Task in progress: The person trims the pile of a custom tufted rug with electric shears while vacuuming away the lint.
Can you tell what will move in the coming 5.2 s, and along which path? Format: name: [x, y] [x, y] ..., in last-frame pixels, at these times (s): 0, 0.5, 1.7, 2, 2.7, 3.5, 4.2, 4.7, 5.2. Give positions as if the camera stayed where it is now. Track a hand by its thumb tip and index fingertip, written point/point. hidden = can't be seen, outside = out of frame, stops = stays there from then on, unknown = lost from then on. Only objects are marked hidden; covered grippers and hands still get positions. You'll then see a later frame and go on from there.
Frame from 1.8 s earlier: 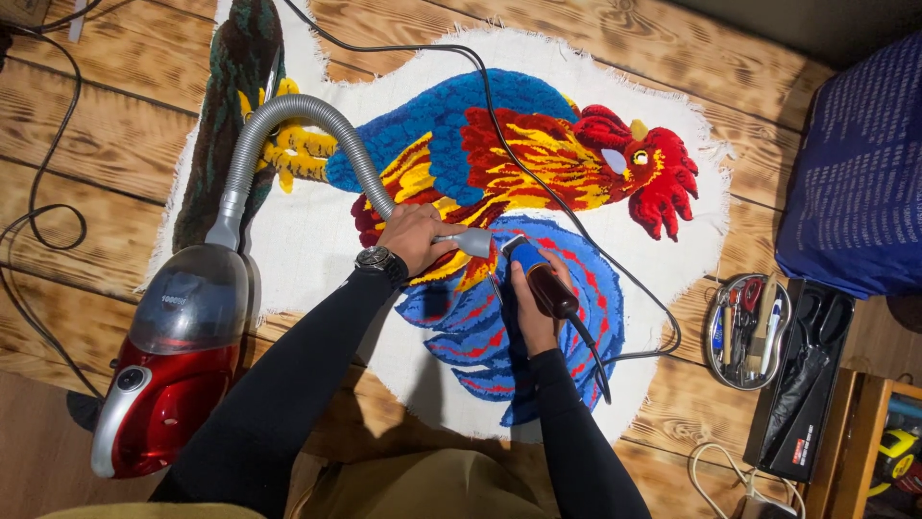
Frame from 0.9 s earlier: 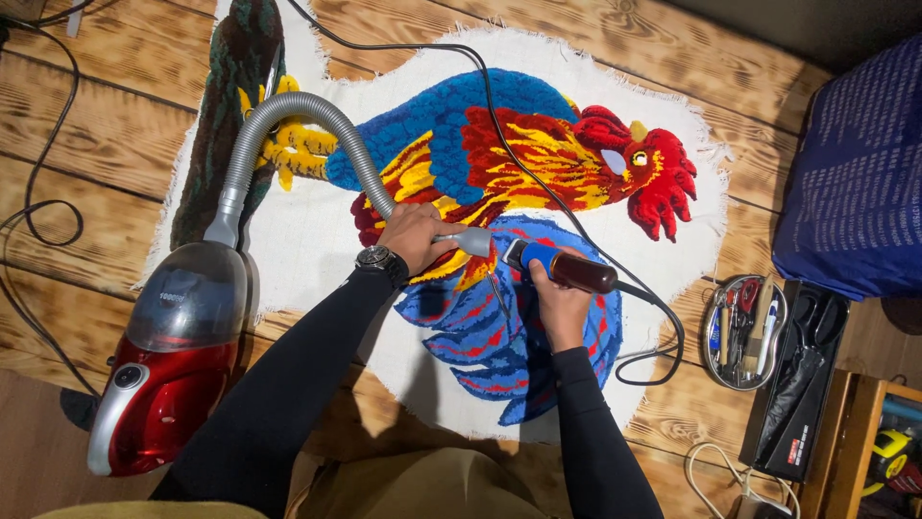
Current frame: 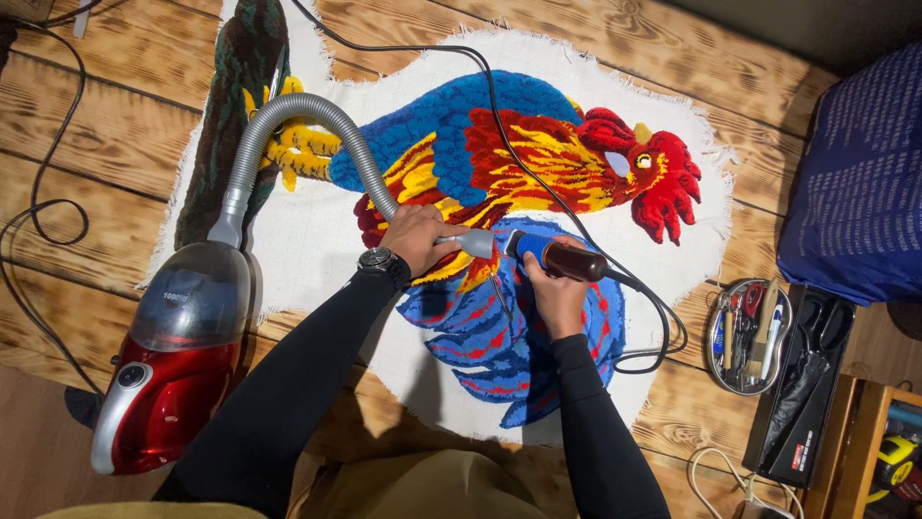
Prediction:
electric shears with blue grip: [556, 255] [558, 255] [553, 254] [551, 253] [553, 252] [552, 246] [554, 245] [553, 243] [592, 253]
grey vacuum hose with nozzle: [334, 118] [334, 118] [333, 118] [332, 118] [331, 118] [332, 122] [331, 120] [331, 121] [353, 125]
left hand: [458, 247]/[466, 229] [458, 248]/[465, 229] [457, 248]/[464, 231] [457, 249]/[465, 231] [455, 249]/[463, 230] [448, 255]/[458, 235] [449, 255]/[459, 235] [449, 254]/[458, 234] [485, 244]/[497, 229]
right hand: [526, 256]/[552, 241] [528, 255]/[555, 241] [525, 254]/[551, 239] [522, 252]/[548, 238] [524, 252]/[552, 235] [525, 248]/[550, 231] [526, 247]/[551, 229] [524, 245]/[549, 227] [569, 248]/[590, 235]

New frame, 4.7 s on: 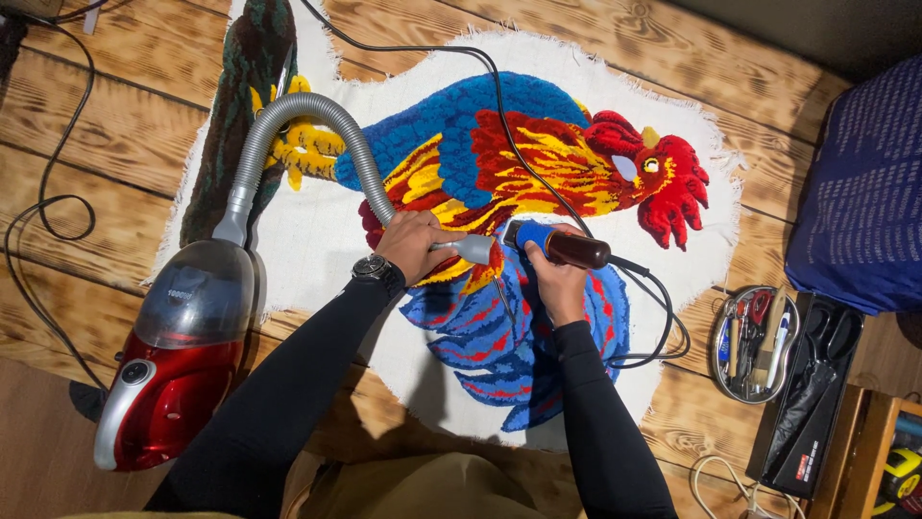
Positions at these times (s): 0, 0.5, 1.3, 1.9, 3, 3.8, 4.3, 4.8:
electric shears with blue grip: [558, 245] [597, 255] [602, 276] [587, 276] [583, 274] stops
grey vacuum hose with nozzle: [337, 120] [359, 124] [356, 125] [357, 147] [354, 142] stops
left hand: [453, 254]/[463, 234] [489, 245]/[502, 230] [472, 246]/[482, 228] [493, 260]/[495, 236] [482, 264]/[486, 240] stops
right hand: [529, 246]/[554, 228] [574, 250]/[595, 238] [577, 272]/[603, 257] [556, 274]/[582, 254] [553, 273]/[576, 254] stops

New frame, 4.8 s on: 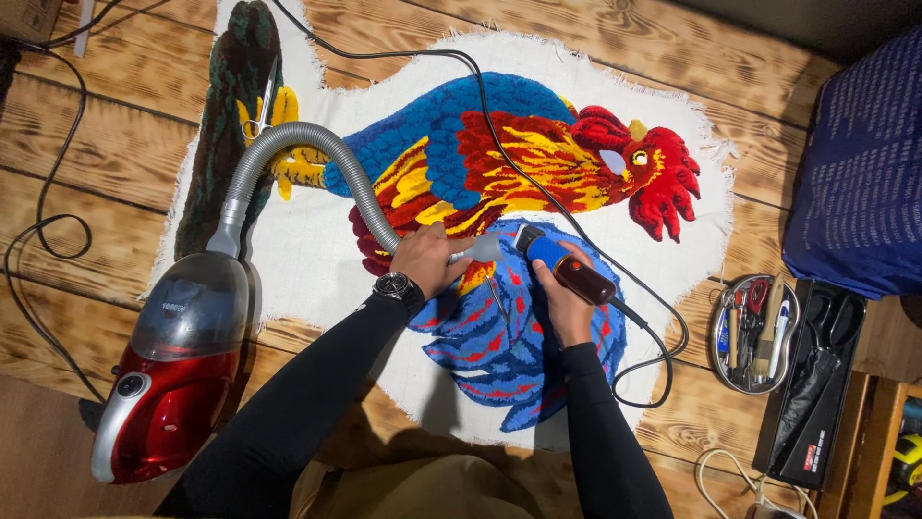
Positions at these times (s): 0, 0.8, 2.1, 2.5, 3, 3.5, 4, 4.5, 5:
electric shears with blue grip: [565, 264] [570, 266] [566, 265] [562, 260] [566, 263] [565, 258] [617, 258] [599, 247] [588, 239]
grey vacuum hose with nozzle: [333, 147] [332, 148] [332, 148] [331, 147] [333, 148] [335, 145] [346, 157] [361, 158] [362, 158]
left hand: [469, 261]/[471, 239] [468, 261]/[470, 240] [467, 261]/[470, 238] [469, 261]/[471, 239] [470, 262]/[473, 239] [471, 261]/[473, 238] [484, 259]/[485, 239] [489, 256]/[482, 236] [492, 241]/[489, 224]
right hand: [536, 264]/[557, 245] [541, 264]/[563, 246] [537, 264]/[560, 246] [534, 260]/[556, 241] [538, 262]/[561, 244] [539, 258]/[560, 239] [594, 251]/[609, 237] [566, 244]/[572, 243] [560, 237]/[567, 228]

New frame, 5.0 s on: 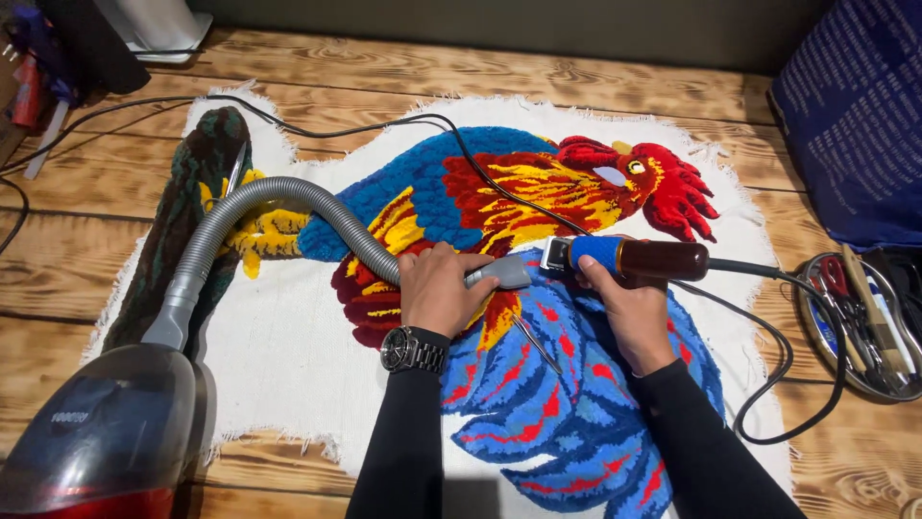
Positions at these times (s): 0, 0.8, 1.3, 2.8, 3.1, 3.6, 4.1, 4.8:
electric shears with blue grip: [624, 258] [636, 255] [640, 249] [662, 259] [657, 257] [660, 260] [653, 253] [654, 249]
grey vacuum hose with nozzle: [311, 196] [303, 171] [311, 156] [326, 140] stops
left hand: [497, 282]/[489, 261] [502, 269]/[486, 246] [506, 261]/[493, 238] [504, 249]/[499, 224] stops
right hand: [586, 261]/[592, 251] [596, 256]/[608, 236] [598, 252]/[614, 229] [617, 264]/[621, 249] [613, 262]/[615, 253] [615, 263]/[625, 244] [610, 259]/[611, 248] [613, 259]/[615, 252]

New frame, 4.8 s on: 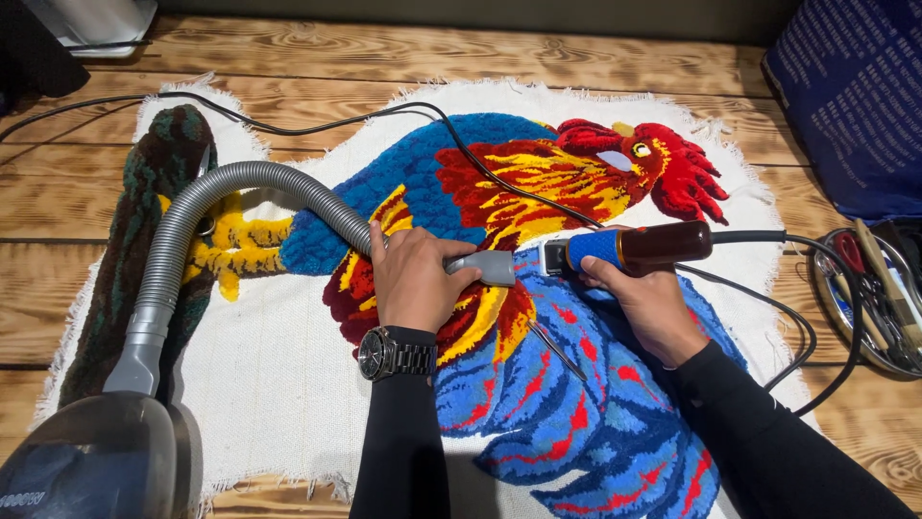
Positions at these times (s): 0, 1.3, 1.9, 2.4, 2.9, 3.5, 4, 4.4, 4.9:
electric shears with blue grip: [625, 247] [621, 249] [621, 247] [619, 244] [615, 243] [617, 244] [613, 241] [617, 238] [609, 236]
right hand: [589, 264]/[589, 260] [583, 269]/[590, 237] [584, 266]/[592, 233] [582, 266]/[589, 232] [577, 264]/[581, 232] [582, 261]/[587, 232] [579, 258]/[582, 234] [581, 257]/[588, 225] [575, 257]/[578, 226]

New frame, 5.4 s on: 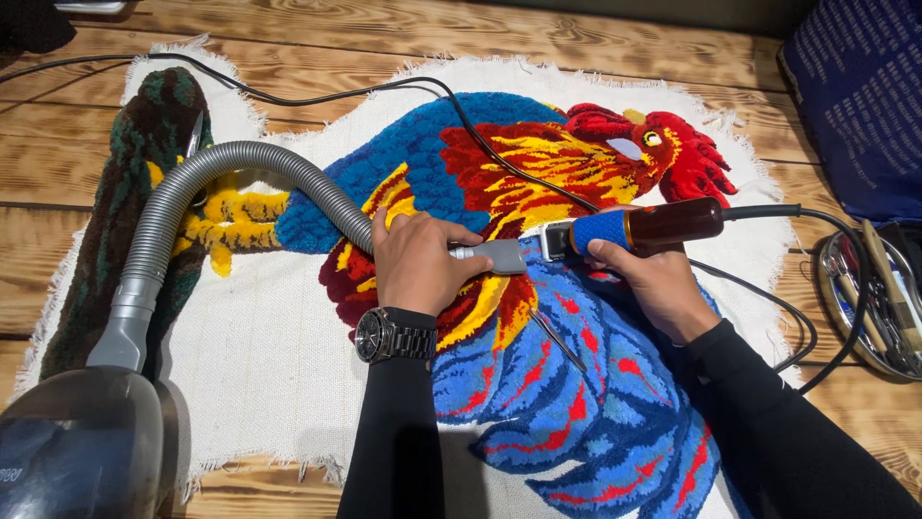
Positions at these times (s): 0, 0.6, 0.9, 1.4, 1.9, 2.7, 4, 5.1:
electric shears with blue grip: [632, 229] [625, 228] [621, 227] [631, 227] [626, 228] [622, 226] [613, 224] [621, 220]
right hand: [595, 246]/[601, 224] [587, 247]/[593, 228] [585, 245]/[588, 224] [593, 246]/[600, 215] [588, 253]/[594, 219] [582, 250]/[589, 215] [577, 252]/[578, 217] [587, 245]/[587, 212]

